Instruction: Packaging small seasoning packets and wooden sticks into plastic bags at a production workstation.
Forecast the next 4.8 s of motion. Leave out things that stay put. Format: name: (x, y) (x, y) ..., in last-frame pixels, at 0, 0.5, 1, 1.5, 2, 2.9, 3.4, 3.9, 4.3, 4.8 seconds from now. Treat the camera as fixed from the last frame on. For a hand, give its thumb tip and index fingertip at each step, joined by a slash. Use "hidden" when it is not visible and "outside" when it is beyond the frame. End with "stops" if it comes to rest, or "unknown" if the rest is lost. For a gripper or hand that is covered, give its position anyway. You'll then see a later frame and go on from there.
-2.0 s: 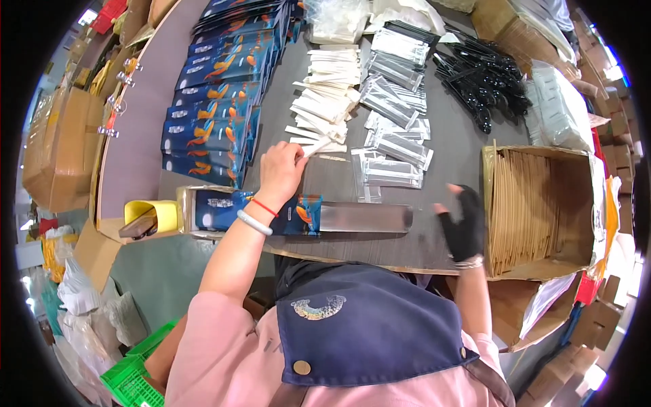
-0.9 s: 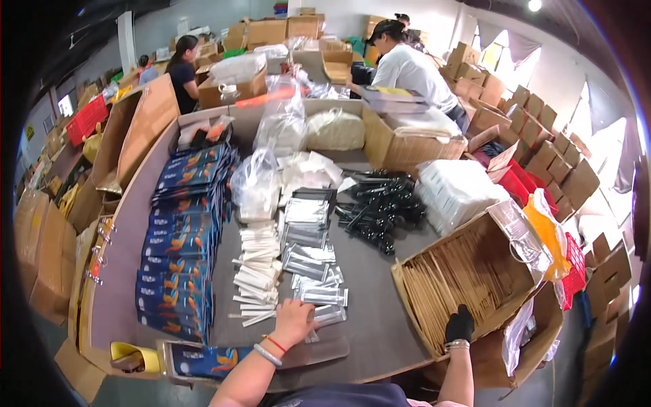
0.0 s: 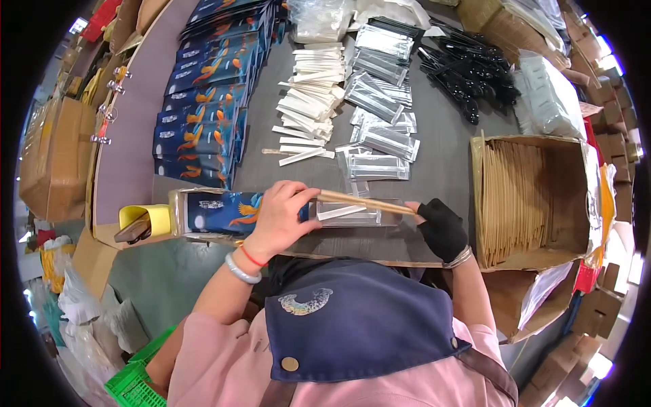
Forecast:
metal scoop: (358, 216) (380, 207) (396, 200) (384, 204) (403, 191) (386, 212) (350, 212) stops
blue printed pouch: (250, 212) (274, 213) (279, 211) (275, 212) (230, 154) (191, 141) stops
pair of wooden sticks: (366, 202) (353, 210) hidden hidden hidden hidden hidden hidden hidden hidden
pair of wooden sticks: hidden hidden hidden hidden hidden hidden hidden hidden (536, 192) (393, 177)
thin white packet: (341, 213) (359, 203) hidden hidden hidden hidden hidden hidden hidden hidden
thin white packet: hidden hidden hidden hidden hidden (301, 158) (303, 157) (374, 161) (374, 169) (344, 209)
clear silvery sachet: (379, 168) (379, 168) (379, 168) (379, 168) (379, 168) (379, 168) (379, 168) (382, 165) (378, 171) (350, 212)
left hand: (315, 226)/(318, 196) (331, 234)/(341, 195) (337, 228)/(352, 183) (331, 228)/(355, 202) (289, 172)/(294, 168) (311, 211)/(281, 172) (297, 165)/(293, 157) (370, 169)/(369, 157) (364, 178)/(360, 166) (317, 226)/(318, 197)
right hand: (419, 216)/(411, 203) (377, 211)/(382, 204) (357, 209)/(361, 188) (369, 226)/(375, 191) (403, 215)/(421, 185) (379, 230)/(390, 195) (407, 203)/(417, 184) (499, 225)/(505, 220) (519, 233)/(524, 231) (419, 212)/(417, 203)

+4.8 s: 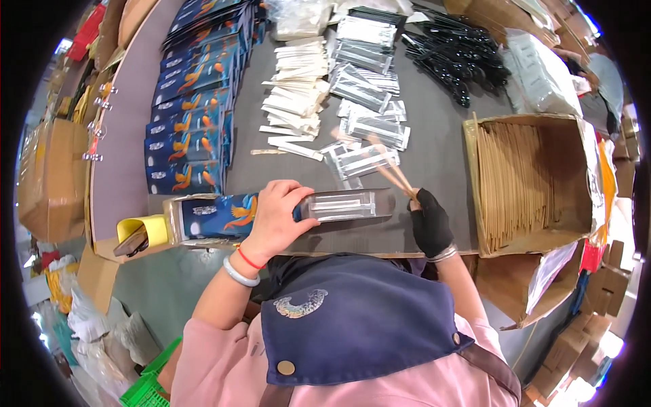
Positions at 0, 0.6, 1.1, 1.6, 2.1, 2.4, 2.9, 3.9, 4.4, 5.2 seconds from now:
metal scoop: (348, 206) (368, 200) (370, 185) (377, 206) (345, 208) (346, 207) (346, 207) (353, 205) (367, 196) (380, 198)
blue printed pouch: (242, 215) (260, 214) (220, 180) (180, 143) (180, 143) (180, 143) (180, 143) (180, 143) (180, 143) hidden
blue printed pouch: hidden hidden (246, 219) (241, 216) (240, 216) (240, 216) (240, 216) (243, 215) (262, 214) (180, 135)
pair of wooden sticks: (384, 168) (348, 202) hidden hidden hidden hidden hidden hidden hidden hidden
pair of wooden sticks: hidden hidden hidden hidden hidden hidden hidden (357, 194) (342, 199) hidden
thin white packet: hidden hidden hidden hidden hidden (296, 140) (297, 141) (337, 208) hidden hidden
left hand: (312, 224)/(310, 195) (322, 229)/(326, 188) (277, 191)/(291, 179) (304, 212)/(272, 176) (295, 166)/(292, 146) (291, 151)/(288, 148) (292, 155)/(287, 155) (322, 222)/(318, 194) (325, 226)/(330, 185) (305, 212)/(275, 175)
right hand: (414, 201)/(412, 192) (382, 201)/(382, 192) (374, 214)/(380, 178) (372, 225)/(376, 190) (360, 212)/(364, 179) (494, 200)/(505, 194) (497, 206)/(502, 202) (405, 206)/(399, 194) (366, 204)/(370, 194) (376, 217)/(387, 184)

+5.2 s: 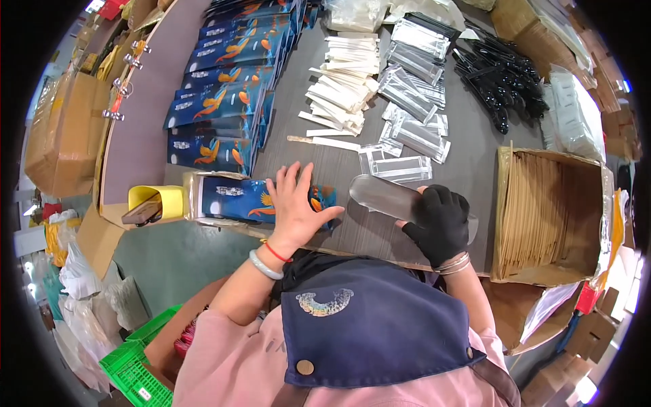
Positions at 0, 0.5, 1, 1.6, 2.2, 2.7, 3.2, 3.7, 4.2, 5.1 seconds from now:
metal scoop: (409, 206) (371, 211) (377, 212) (377, 212) (389, 208) (386, 212) (409, 211) (377, 215) (383, 214) (383, 214)
blue printed pouch: (267, 200) (267, 199) (272, 202) (272, 202) (283, 204) (286, 206) (214, 111) stops
pair of wooden sticks: hidden hidden hidden (542, 216) (367, 204) hidden hidden hidden hidden hidden
thin white packet: (337, 143) (337, 143) (377, 149) (396, 190) hidden hidden hidden hidden hidden hidden
thin white packet: hidden hidden hidden hidden hidden hidden (330, 134) (330, 134) (342, 140) (380, 207)
clear silvery sachet: (402, 169) (402, 169) (402, 169) (398, 193) (371, 211) hidden hidden hidden hidden hidden
clear silvery sachet: hidden hidden hidden (372, 167) (372, 167) (372, 167) (372, 167) (372, 167) (372, 167) (390, 209)
left hand: (332, 207)/(309, 165) (329, 194)/(314, 155) (366, 158)/(363, 155) (379, 201)/(372, 186) (344, 231)/(355, 190) (341, 219)/(360, 204) (338, 212)/(313, 165) (335, 198)/(316, 158) (332, 142)/(330, 142) (371, 209)/(369, 194)
right hand: (404, 224)/(421, 194) (346, 228)/(356, 192) (513, 237)/(519, 236) (528, 242)/(531, 239) (406, 213)/(402, 201) (381, 229)/(392, 194) (402, 230)/(417, 198) (347, 218)/(359, 187) (445, 190)/(450, 174) (519, 237)/(524, 236)

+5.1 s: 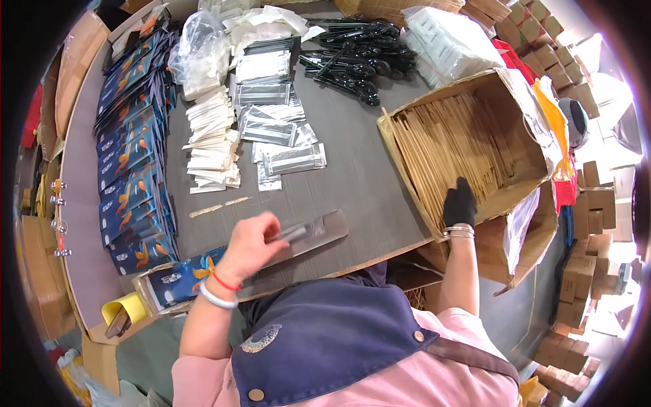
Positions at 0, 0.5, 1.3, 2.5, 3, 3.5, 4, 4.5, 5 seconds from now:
metal scoop: (305, 237) (302, 239) (306, 230) (292, 241) stops
blue printed pouch: (197, 278) (202, 276) (219, 271) (130, 219) stops
pair of wooden sticks: (448, 153) (313, 235) hidden hidden hidden hidden hidden hidden hidden
pair of wooden sticks: hidden hidden hidden hidden hidden hidden (468, 139) (312, 181) (314, 186)
thin white packet: hidden hidden hidden (213, 192) (224, 198) (241, 198) (269, 174) hidden hidden
clear silvery sachet: hidden hidden hidden hidden hidden (270, 172) (278, 177) (277, 176) (286, 191)
bunch of clear silvery sachets: (270, 128) (270, 128) (270, 128) (267, 130) (279, 178) (296, 180) stops
left hand: (283, 242)/(274, 231) (263, 275)/(251, 242) (267, 262)/(279, 245) (214, 201)/(207, 189) (211, 204)/(207, 202) (230, 203)/(229, 198) (263, 187)/(261, 170) (271, 207)/(267, 191) (271, 215)/(271, 189)
right hand: (449, 186)/(454, 182) (358, 225)/(346, 216) (308, 247)/(301, 214) (273, 164)/(272, 129) (309, 190)/(302, 161) (443, 185)/(449, 180) (462, 182)/(466, 179) (371, 203)/(368, 192) (361, 213)/(359, 203)

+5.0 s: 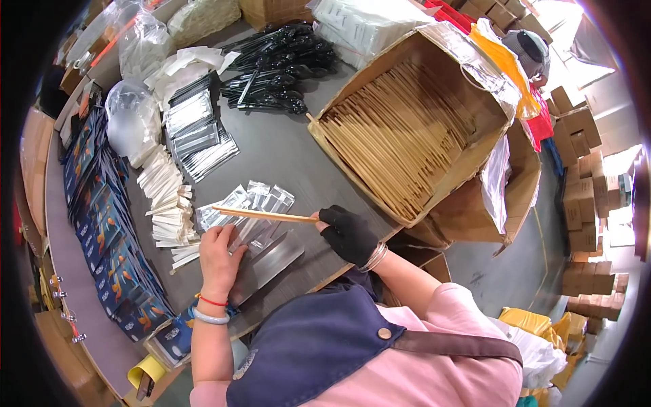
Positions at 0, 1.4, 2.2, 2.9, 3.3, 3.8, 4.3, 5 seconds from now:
metal scoop: (267, 266) (280, 258) (289, 260) (262, 274) (267, 268) (267, 268) (266, 270) (272, 255)
blue printed pouch: (189, 325) (203, 319) (119, 293) stops
blue printed pouch: hidden hidden (196, 325) (197, 325) (197, 325) (197, 325) (197, 324) (209, 315)
pair of wooden sticks: hidden hidden hidden hidden hidden (390, 138) (281, 246) hidden
thin white packet: hidden hidden (190, 259) (190, 259) (209, 249) (242, 232) (250, 276) hidden
clear silvery sachet: hidden (241, 234) (241, 234) (241, 234) (241, 234) (248, 222) (262, 272) hidden
left hand: (240, 251)/(231, 227) (258, 299)/(246, 267) (240, 293)/(197, 280) (215, 277)/(192, 263) (208, 256)/(204, 256) (249, 253)/(238, 246) (251, 296)/(233, 272) (259, 293)/(247, 263)
right hand: (319, 226)/(315, 216) (265, 286)/(253, 263) (292, 278)/(273, 249) (261, 288)/(240, 261) (408, 162)/(415, 154) (407, 165)/(411, 159) (331, 224)/(320, 221) (264, 284)/(251, 258)

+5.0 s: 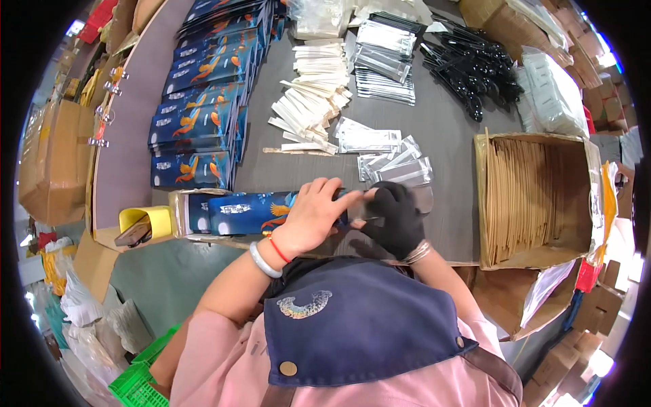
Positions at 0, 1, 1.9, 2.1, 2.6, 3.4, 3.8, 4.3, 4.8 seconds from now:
metal scoop: (378, 206) (362, 209) (356, 211) stops
blue printed pouch: (273, 213) (199, 115) hidden hidden hidden hidden hidden hidden hidden
thin white packet: hidden hidden (292, 160) (306, 174) (314, 171) (318, 173) (333, 172) (327, 177) (349, 190)
heap of wooden sticks: (522, 195) (522, 195) (493, 191) (492, 197) (498, 190) (481, 200) (490, 194) (501, 190) (510, 199)
left hand: (336, 227)/(354, 195) (316, 205)/(290, 164) (280, 169)/(279, 165) (300, 179)/(300, 172) (306, 178)/(307, 169) (310, 178)/(312, 172) (322, 177)/(325, 169) (315, 182)/(319, 176) (335, 191)/(338, 184)
right hand: (353, 223)/(361, 194) (333, 229)/(340, 193) (546, 167)/(550, 171) (539, 181)/(539, 184) (547, 174)/(546, 175) (542, 174)/(543, 182) (526, 171)/(527, 181) (493, 169)/(510, 175) (479, 162)/(510, 162)

